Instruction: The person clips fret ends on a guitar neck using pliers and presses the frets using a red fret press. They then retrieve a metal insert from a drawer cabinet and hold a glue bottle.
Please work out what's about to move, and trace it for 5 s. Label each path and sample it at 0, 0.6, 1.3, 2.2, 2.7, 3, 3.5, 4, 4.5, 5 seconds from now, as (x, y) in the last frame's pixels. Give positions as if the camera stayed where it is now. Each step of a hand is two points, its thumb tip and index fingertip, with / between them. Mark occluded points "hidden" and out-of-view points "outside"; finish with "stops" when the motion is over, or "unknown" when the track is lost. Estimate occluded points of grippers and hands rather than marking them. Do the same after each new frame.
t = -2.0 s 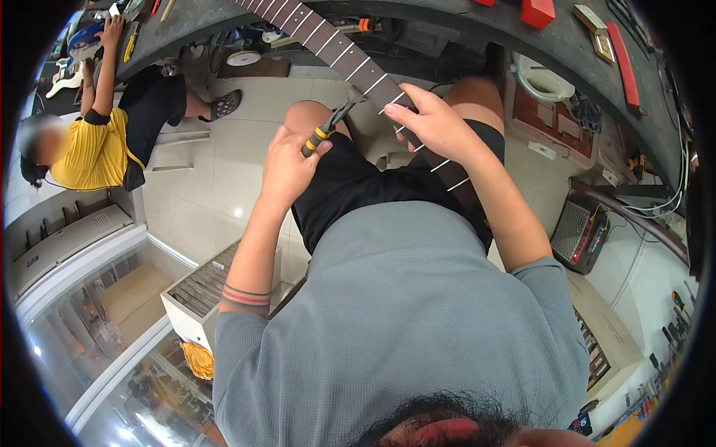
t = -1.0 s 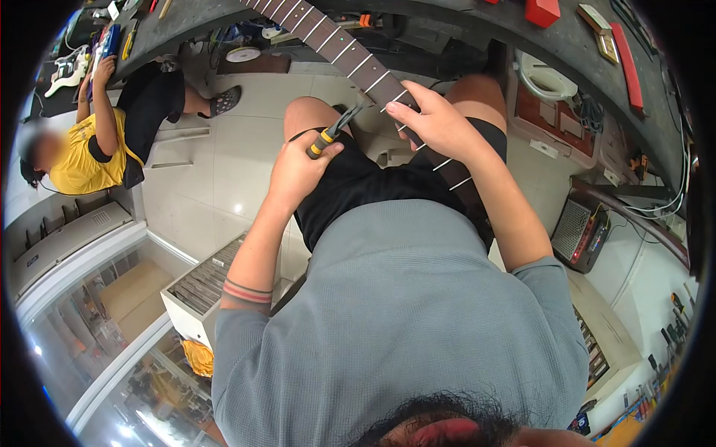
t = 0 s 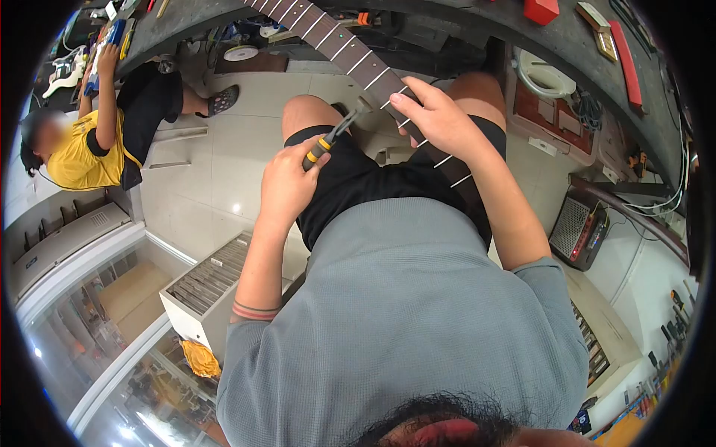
dark wooden guitar neck: (350, 55) (350, 56) (336, 60) (331, 61) (332, 60) (331, 58) (332, 59) (332, 59) (331, 60) (321, 58)
yellow and gray handled pliers: (329, 139) (346, 146) (325, 136) (317, 126) (315, 133) (325, 140) (328, 140) (331, 139) (332, 137) (324, 142)
left hand: (323, 158)/(319, 141) (337, 164)/(342, 135) (320, 150)/(318, 134) (320, 144)/(311, 140) (311, 155)/(312, 128) (303, 173)/(317, 132) (318, 164)/(319, 139) (334, 156)/(323, 155) (330, 152)/(318, 154) (311, 163)/(298, 154)
right hand: (391, 96)/(387, 101) (393, 93)/(389, 105) (360, 81)/(364, 90) (346, 73)/(349, 81) (347, 70)/(350, 78) (348, 71)/(353, 79) (348, 69)/(357, 77) (349, 68)/(359, 77) (345, 83)/(354, 54) (340, 86)/(322, 37)

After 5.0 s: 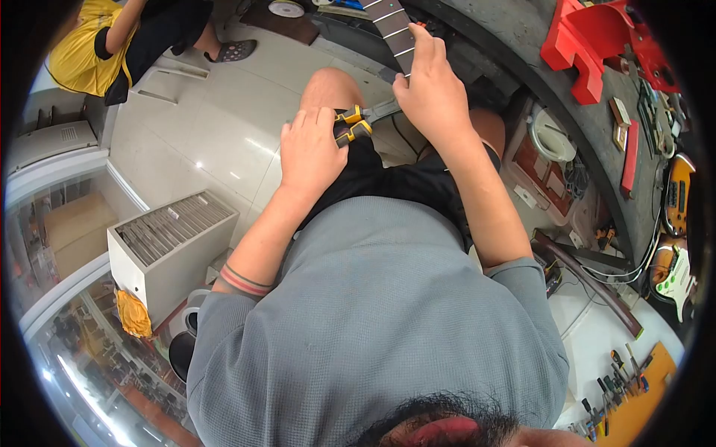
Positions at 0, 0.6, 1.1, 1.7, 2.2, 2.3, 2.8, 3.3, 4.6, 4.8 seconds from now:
dark wooden guitar neck: (402, 45) (416, 53) (414, 55) (419, 57) (423, 77) (423, 76) (404, 65) stops
yellow and gray handled pliers: (358, 121) (344, 123) (326, 115) (317, 111) (344, 129) (352, 133) (351, 122) (350, 120) (352, 146) (360, 147)
left hand: (336, 137)/(329, 122) (337, 144)/(322, 132) (329, 140)/(320, 132) (325, 145)/(326, 134) (344, 151)/(342, 143) (342, 154)/(344, 136) (321, 148)/(351, 110) (330, 137)/(341, 117) (337, 163)/(337, 146) (342, 164)/(355, 140)
right hand: (403, 76)/(414, 28) (403, 74)/(421, 30) (408, 78)/(423, 28) (406, 73)/(423, 33) (440, 106)/(428, 117) (437, 101)/(427, 111) (416, 86)/(408, 93) (416, 84)/(407, 89) (421, 87)/(410, 98) (424, 91)/(414, 102)

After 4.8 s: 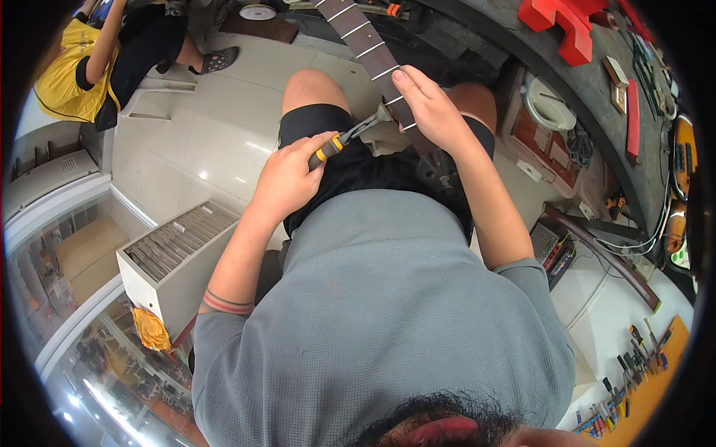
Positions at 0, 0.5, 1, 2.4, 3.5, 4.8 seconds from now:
left hand: (324, 161)/(334, 135) (316, 162)/(337, 129) (337, 152)/(327, 141) (311, 169)/(333, 134) (315, 171)/(338, 134) (340, 157)/(325, 154)
right hand: (397, 73)/(390, 87) (400, 69)/(386, 84) (402, 69)/(388, 79) (387, 64)/(380, 72) (388, 56)/(380, 69) (395, 53)/(378, 63)

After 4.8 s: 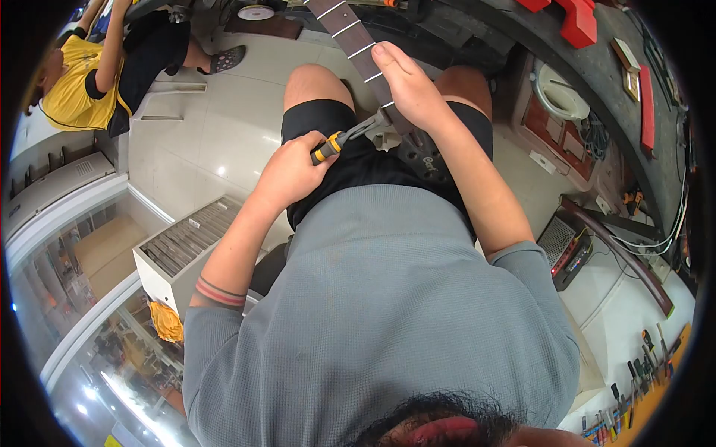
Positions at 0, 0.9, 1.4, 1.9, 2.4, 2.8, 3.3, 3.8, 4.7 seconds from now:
dark wooden guitar neck: (359, 49) outside outside outside (131, 91) (153, 116) (138, 67) (103, 123) (182, 80)
yellow and gray handled pliers: (338, 141) (285, 130) (201, 36) hidden outside stops
left hand: (334, 154)/(320, 152) (288, 149)/(280, 145) (207, 36)/(206, 26) unknown
right hand: (379, 46)/(365, 57) (358, 65)/(358, 66) (457, 145)/(469, 116) (477, 160)/(508, 122) (344, 128)/(342, 98) (419, 161)/(416, 61) (628, 142)/(656, 118) unknown

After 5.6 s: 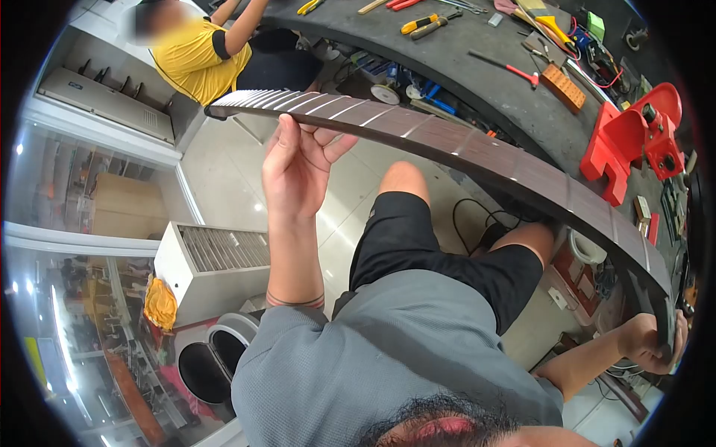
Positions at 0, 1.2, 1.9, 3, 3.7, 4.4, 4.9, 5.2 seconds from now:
dark wooden guitar neck: (420, 133) (438, 149) (477, 197) (439, 206) (447, 200) (404, 146) (292, 72) (295, 72)
left hand: (274, 117)/(314, 90) (312, 161)/(355, 144) (490, 262)/(464, 192) (483, 262)/(471, 216) (471, 276)/(464, 219) (323, 99)/(331, 69) (227, 3)/outside outside

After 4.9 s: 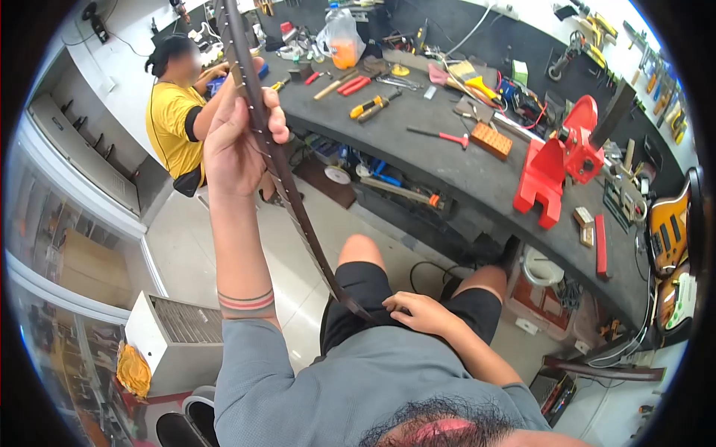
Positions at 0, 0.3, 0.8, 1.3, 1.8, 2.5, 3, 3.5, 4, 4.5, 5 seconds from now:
dark wooden guitar neck: (274, 159) (283, 161) (459, 269) (473, 285) (447, 283) (446, 272) (427, 264) (419, 261) (379, 251) (350, 244) (354, 237)
left hand: (233, 98)/(258, 61) (245, 74)/(304, 44) (430, 270)/(443, 273) (416, 258)/(427, 252) (366, 292)/(368, 279) (351, 274)/(358, 256) (306, 243)/(311, 222) (297, 238)/(302, 216) (300, 241)/(306, 223) (305, 242)/(310, 221) (309, 232)/(319, 213)
right hand: (394, 314)/(388, 304) (416, 280)/(409, 262) (594, 286)/(595, 213) (584, 270)/(585, 254) (573, 265)/(573, 255) (571, 282)/(574, 247) (530, 303)/(548, 248) (520, 299)/(536, 250) (496, 289)/(506, 265) (498, 290)/(511, 268) (501, 294)/(512, 267)

